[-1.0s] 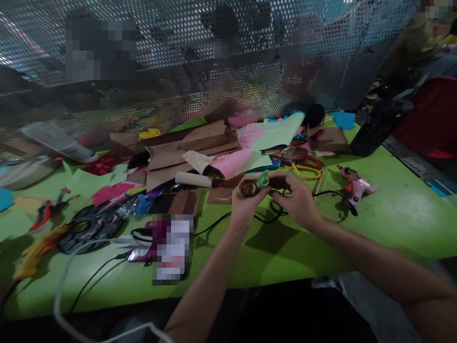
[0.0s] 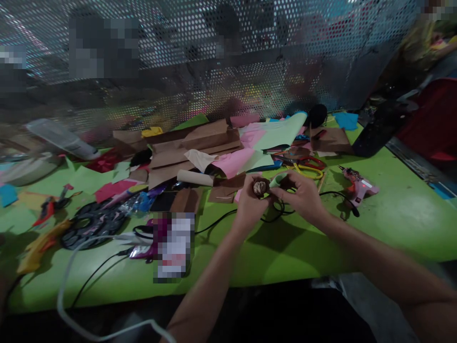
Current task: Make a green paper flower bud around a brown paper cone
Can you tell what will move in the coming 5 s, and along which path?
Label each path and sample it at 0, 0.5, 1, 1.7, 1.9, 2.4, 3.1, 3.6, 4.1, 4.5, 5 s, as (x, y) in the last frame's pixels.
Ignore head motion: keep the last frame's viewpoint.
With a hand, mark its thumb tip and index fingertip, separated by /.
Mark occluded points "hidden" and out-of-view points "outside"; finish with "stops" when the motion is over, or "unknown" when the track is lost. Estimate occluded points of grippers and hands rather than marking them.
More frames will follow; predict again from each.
rolled green paper bud: (278, 181) (279, 179) (280, 180) (281, 183) (281, 184) (281, 183) (278, 182) (274, 185) (272, 188) (265, 182) (266, 184)
left hand: (274, 196)/(263, 183) (275, 196)/(269, 184) (275, 195)/(271, 186) (284, 196)/(274, 189) (279, 194)/(274, 186) (281, 198)/(274, 186) (279, 192)/(275, 189) (277, 196)/(273, 186) (276, 191)/(273, 188) (267, 183)/(267, 185) (268, 188)/(268, 187)
right hand: (272, 189)/(275, 185) (273, 186)/(277, 182) (274, 184)/(281, 181) (274, 187)/(281, 187) (274, 186)/(283, 189) (274, 185)/(279, 190) (279, 180)/(274, 186) (275, 184)/(266, 184) (273, 187)/(261, 181) (278, 180)/(275, 177) (271, 192)/(271, 196)

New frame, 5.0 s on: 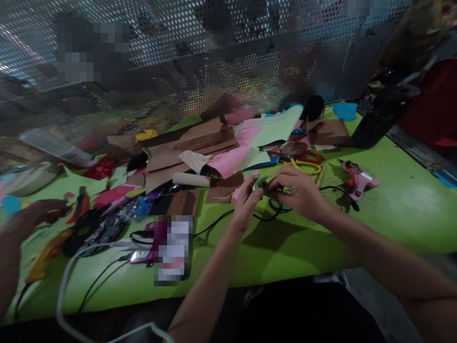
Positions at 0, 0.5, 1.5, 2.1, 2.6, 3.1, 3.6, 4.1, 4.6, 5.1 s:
left hand: (262, 187)/(263, 186) (261, 194)/(263, 186) (256, 189)/(263, 178) (262, 192)/(270, 187) (259, 191)/(267, 180) (264, 192)/(270, 191) (265, 191)/(270, 189) (267, 196)/(267, 188) (267, 189)/(269, 179) (258, 187)/(272, 190)

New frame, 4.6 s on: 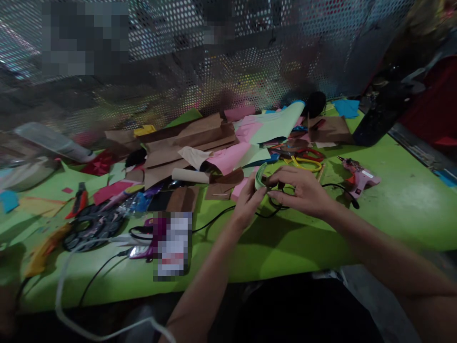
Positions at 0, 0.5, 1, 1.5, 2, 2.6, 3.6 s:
rolled green paper bud: (262, 177) (266, 181) (265, 180) (258, 180) (255, 179) (242, 184) (236, 179)
left hand: (267, 186)/(269, 176) (258, 183)/(272, 187) (262, 182)/(270, 183) (260, 180)/(267, 182) (256, 178)/(261, 182) (237, 179)/(249, 181) unknown
right hand: (269, 191)/(268, 191) (270, 190)/(267, 196) (268, 193)/(263, 198) (269, 194)/(265, 192) (261, 196)/(255, 192) (248, 193)/(245, 196) (244, 191)/(242, 193)

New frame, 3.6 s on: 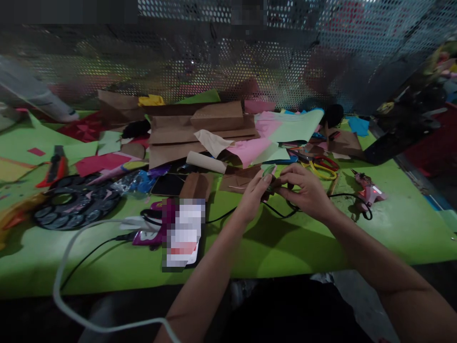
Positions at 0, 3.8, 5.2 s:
rolled green paper bud: (269, 173) (273, 176) (286, 194)
right hand: (276, 187)/(273, 189) (281, 186)/(277, 189) (284, 186)/(289, 173)

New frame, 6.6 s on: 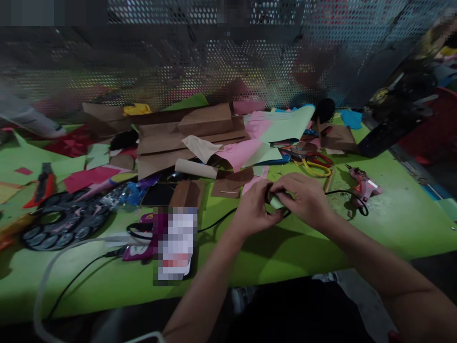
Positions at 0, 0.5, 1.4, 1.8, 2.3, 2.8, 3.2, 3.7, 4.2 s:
rolled green paper bud: (276, 202) (275, 203) (271, 198) (265, 195) (264, 193) (270, 198) stops
left hand: (279, 209)/(276, 191) (277, 211)/(273, 198) (280, 203)/(269, 199) (270, 197)/(269, 193) (273, 198)/(267, 190) (276, 205)/(270, 192) (273, 207)/(271, 189) (272, 203)/(267, 187) (273, 200)/(266, 192)
right hand: (278, 190)/(271, 195) (275, 192)/(271, 197) (271, 188)/(275, 189) (269, 187)/(274, 187) (272, 188)/(277, 193) (275, 192)/(274, 194) (273, 196)/(267, 198) (273, 194)/(270, 196) (292, 179)/(304, 180)

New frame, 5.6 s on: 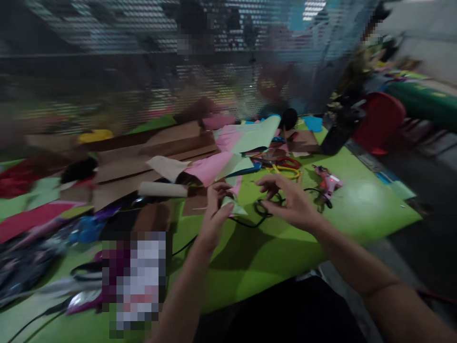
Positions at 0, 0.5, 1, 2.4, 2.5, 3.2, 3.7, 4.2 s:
pink hot glue gun: (328, 180) (332, 181) (352, 158) (267, 191) stops
left hand: (234, 202)/(228, 189) (240, 203)/(232, 189) (241, 204)/(233, 190) (244, 204)/(239, 196) stops
right hand: (269, 200)/(261, 186) (325, 183)/(337, 187) (343, 173)/(357, 166) (274, 201)/(264, 193) (274, 202)/(267, 196) (271, 203)/(277, 203) stops

